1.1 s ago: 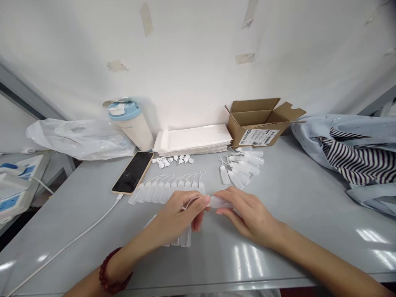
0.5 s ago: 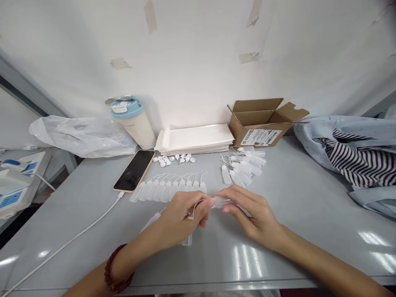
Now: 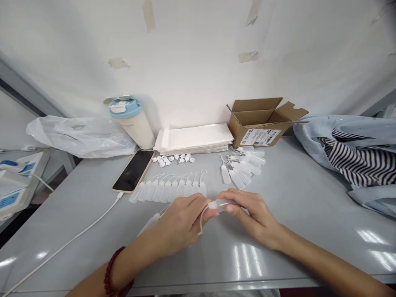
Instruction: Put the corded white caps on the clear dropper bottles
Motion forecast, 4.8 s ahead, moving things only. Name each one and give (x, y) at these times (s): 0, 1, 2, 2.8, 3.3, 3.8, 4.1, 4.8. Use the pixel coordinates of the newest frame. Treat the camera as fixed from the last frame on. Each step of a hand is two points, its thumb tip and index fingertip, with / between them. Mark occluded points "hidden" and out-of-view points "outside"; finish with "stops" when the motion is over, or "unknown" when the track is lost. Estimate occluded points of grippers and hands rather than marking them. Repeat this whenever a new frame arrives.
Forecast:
clear dropper bottle with corded white cap: (220, 205) (250, 163) (245, 165) stops
clear dropper bottle with cord: hidden (187, 231) (195, 226) (215, 226) (220, 201) (217, 202) stops
small white cap: hidden hidden (186, 174) (186, 175) (195, 188) (205, 201) (207, 201) (208, 204)
right hand: (226, 205)/(216, 207) (243, 164)/(241, 157) (196, 241)/(198, 241) (214, 229)/(217, 225) (219, 196)/(216, 210) (218, 202)/(212, 204) (218, 198)/(218, 212) (217, 204)/(212, 211)

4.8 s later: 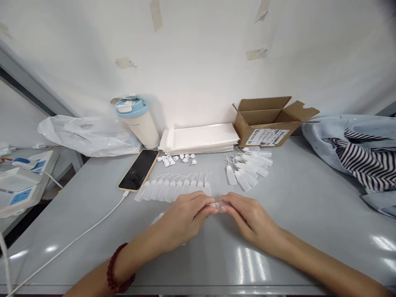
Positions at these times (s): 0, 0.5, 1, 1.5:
left hand: (214, 206)/(215, 216) (215, 205)/(217, 208) (213, 198)/(202, 219) (217, 204)/(211, 215)
right hand: (224, 205)/(218, 213) (224, 201)/(222, 214) (222, 215)/(215, 211) (221, 208)/(218, 222)

